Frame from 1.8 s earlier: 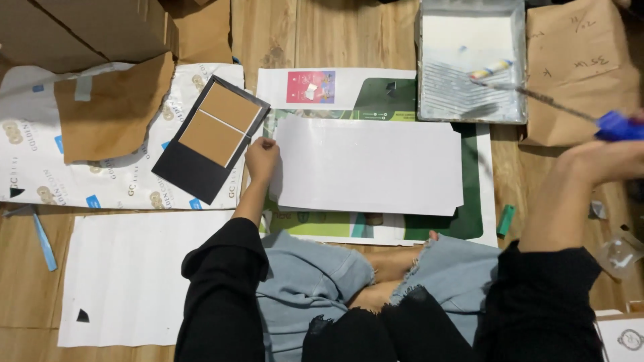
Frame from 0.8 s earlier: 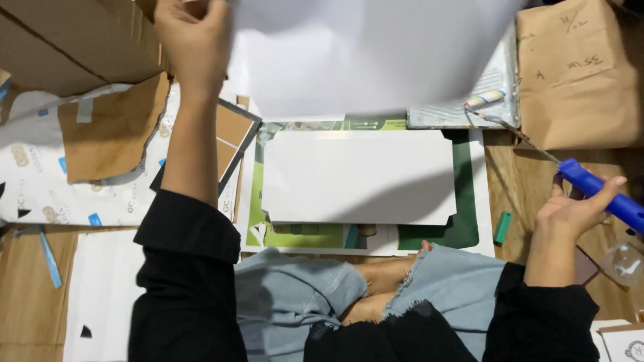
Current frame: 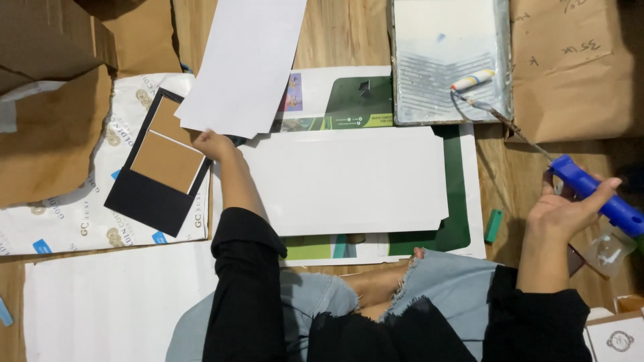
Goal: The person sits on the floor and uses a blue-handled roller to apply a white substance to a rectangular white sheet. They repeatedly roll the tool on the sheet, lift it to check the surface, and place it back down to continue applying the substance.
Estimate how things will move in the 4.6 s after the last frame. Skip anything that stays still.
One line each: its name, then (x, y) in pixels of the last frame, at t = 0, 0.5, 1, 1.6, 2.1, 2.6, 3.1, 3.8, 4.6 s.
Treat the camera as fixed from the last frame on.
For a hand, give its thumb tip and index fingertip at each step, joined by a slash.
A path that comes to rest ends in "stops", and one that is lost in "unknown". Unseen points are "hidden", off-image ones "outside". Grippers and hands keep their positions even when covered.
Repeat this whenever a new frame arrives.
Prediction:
blue-handled paint roller: (560, 166) (553, 164) (458, 134) (431, 158) (425, 163) (446, 147) (455, 147) (546, 190) (438, 165)
left hand: (206, 135)/(207, 130) (192, 156)/(182, 159) (262, 213)/(238, 194) (255, 228)/(238, 190) (259, 222)/(240, 186) (250, 231)/(242, 187) (251, 229)/(242, 186) (249, 220)/(241, 186) (172, 213)/(159, 224)
right hand: (615, 181)/(592, 185) (579, 176)/(593, 176) (451, 157)/(457, 145) (413, 181)/(425, 173) (411, 189)/(420, 175) (433, 175)/(439, 161) (444, 174)/(449, 160) (603, 182)/(622, 189) (415, 203)/(418, 189)

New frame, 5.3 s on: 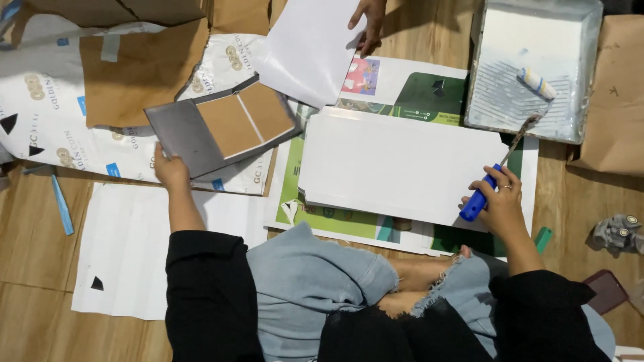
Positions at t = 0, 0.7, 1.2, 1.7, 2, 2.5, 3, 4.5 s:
blue-handled paint roller: (498, 168) (496, 164) (501, 168) (517, 164) (622, 149) (600, 174) (512, 112) outside
black board with brown panels: (223, 127) (118, 159) (158, 265) (176, 244) stops
left hand: (177, 156)/(161, 144) (111, 243)/(99, 243) (150, 330)/(165, 324) (192, 258)/(147, 288) (226, 148)/(198, 131) (305, 181)/(314, 156) (304, 160)/(309, 151) (299, 168)/(302, 154)
right hand: (466, 201)/(472, 188) (464, 201)/(471, 186) (468, 202)/(476, 188) (487, 187)/(496, 180) (629, 154)/(637, 155) outside (538, 61)/(563, 68) outside

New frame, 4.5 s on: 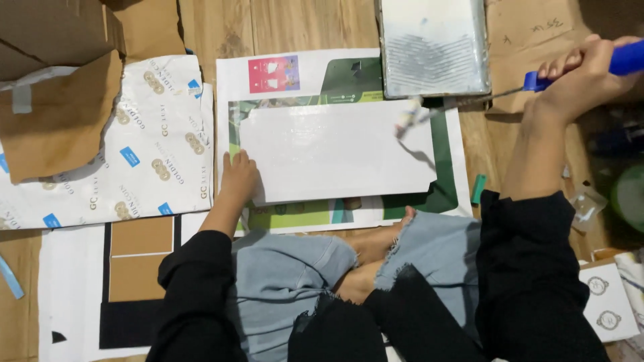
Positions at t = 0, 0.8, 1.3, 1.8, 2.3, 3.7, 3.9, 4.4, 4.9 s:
blue-handled paint roller: (530, 82) (534, 166) (468, 185) (538, 152) (468, 146) (310, 132) (288, 131) (304, 96) (461, 98)
left hand: (248, 177)/(249, 162) (243, 184)/(245, 160) (245, 188)/(245, 161) (244, 185)/(244, 159) (235, 167)/(240, 159) (184, 163)/(181, 158) (187, 159)/(186, 156) (219, 168)/(219, 164) (231, 170)/(228, 163)
right hand: (578, 49)/(587, 58) (576, 140)/(595, 147) (505, 159)/(515, 174) (586, 125)/(608, 131) (497, 114)/(523, 109) (323, 97)/(339, 100) (301, 95)/(315, 98) (316, 53)/(332, 61) (497, 62)/(509, 66)

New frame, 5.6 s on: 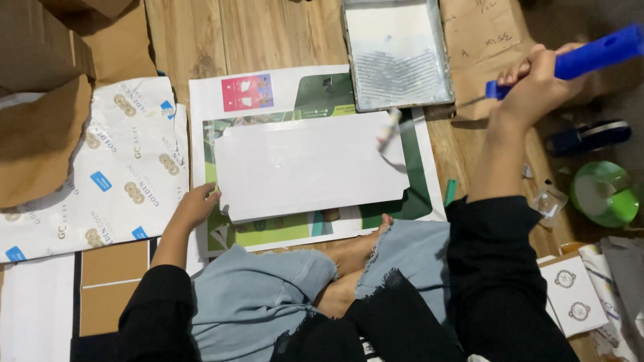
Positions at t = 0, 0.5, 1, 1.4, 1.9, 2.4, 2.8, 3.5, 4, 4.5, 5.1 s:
blue-handled paint roller: (492, 90) (501, 113) (513, 171) (529, 193) (388, 181) (448, 163) (403, 168) (482, 124) (480, 123) (480, 117) (466, 101)
white sheet with notched corners: (311, 166) (311, 166) (311, 166) (311, 166) (311, 166) (311, 166) (311, 166) (317, 163) (321, 145) (184, 42) (167, 67)
left hand: (219, 192)/(215, 184) (223, 189)/(217, 180) (223, 183)/(215, 176) (221, 183)/(212, 180) (224, 180)/(215, 181) (224, 179)/(219, 182) (220, 169)/(218, 172) (217, 143)/(219, 146) (288, 169)/(304, 163) (92, 50)/(82, 38) (152, 152)/(140, 141)
right hand: (529, 52)/(546, 57) (543, 81)/(561, 88) (555, 146)/(569, 159) (573, 170)/(574, 187) (410, 152)/(431, 149) (474, 130)/(485, 143) (431, 136)/(449, 137) (518, 129)/(507, 131) (512, 127)/(499, 130) (513, 121)/(499, 126) (474, 110)/(483, 105)

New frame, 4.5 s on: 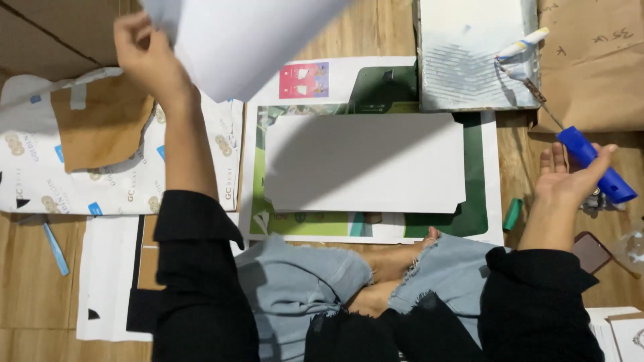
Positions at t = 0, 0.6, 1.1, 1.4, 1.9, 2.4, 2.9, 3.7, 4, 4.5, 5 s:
blue-handled paint roller: (567, 136) (553, 118) (494, 126) (499, 92) (476, 138) (565, 128) (500, 121) (335, 75) (460, 92) (534, 122) (396, 196)
white sheet with notched corners: (247, 35) (229, 52) (214, 59) (216, 57) (209, 73) (209, 73) (209, 73) (209, 73) (209, 73) (209, 73) hidden
left hand: (163, 39)/(155, 27) (208, 133)/(199, 121) (184, 134)/(179, 135) (195, 116)/(170, 122) (280, 196)/(272, 162) (264, 194)/(272, 158) (261, 187)/(269, 157) (255, 182)/(263, 172) (262, 188)/(266, 171) stops
right hand: (612, 147)/(590, 150) (561, 129)/(576, 124) (489, 154)/(496, 138) (486, 118)/(492, 110) (462, 163)/(466, 153) outside (538, 72)/(542, 83) (347, 30)/(360, 47) (483, 56)/(486, 71) (572, 92)/(615, 91) (430, 165)/(430, 175)

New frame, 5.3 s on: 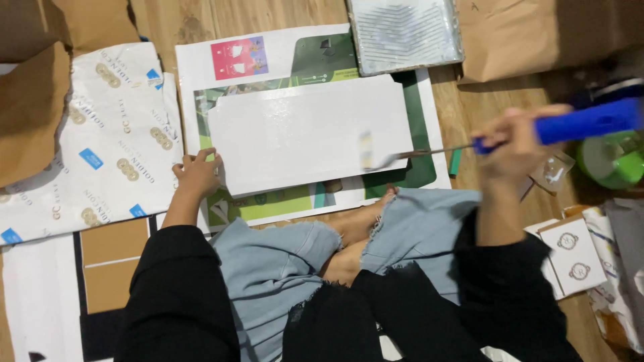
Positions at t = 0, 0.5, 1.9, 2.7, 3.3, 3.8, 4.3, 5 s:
blue-handled paint roller: (480, 146) (536, 148) (365, 162) (285, 141) (227, 113) (274, 100) (312, 122) (485, 128)
left hand: (213, 181)/(220, 160) (210, 176)/(218, 157) (192, 160)/(189, 146) (148, 145)/(148, 144) (131, 146)/(143, 145) (164, 140)/(187, 164) (191, 135)/(207, 166) (232, 150)/(218, 161)
right hand: (501, 112)/(522, 106) (571, 118)/(588, 126) (384, 129)/(399, 129) (285, 102)/(300, 110) (234, 73)/(245, 82) (290, 61)/(299, 71) (319, 86)/(332, 94) (512, 93)/(535, 99)

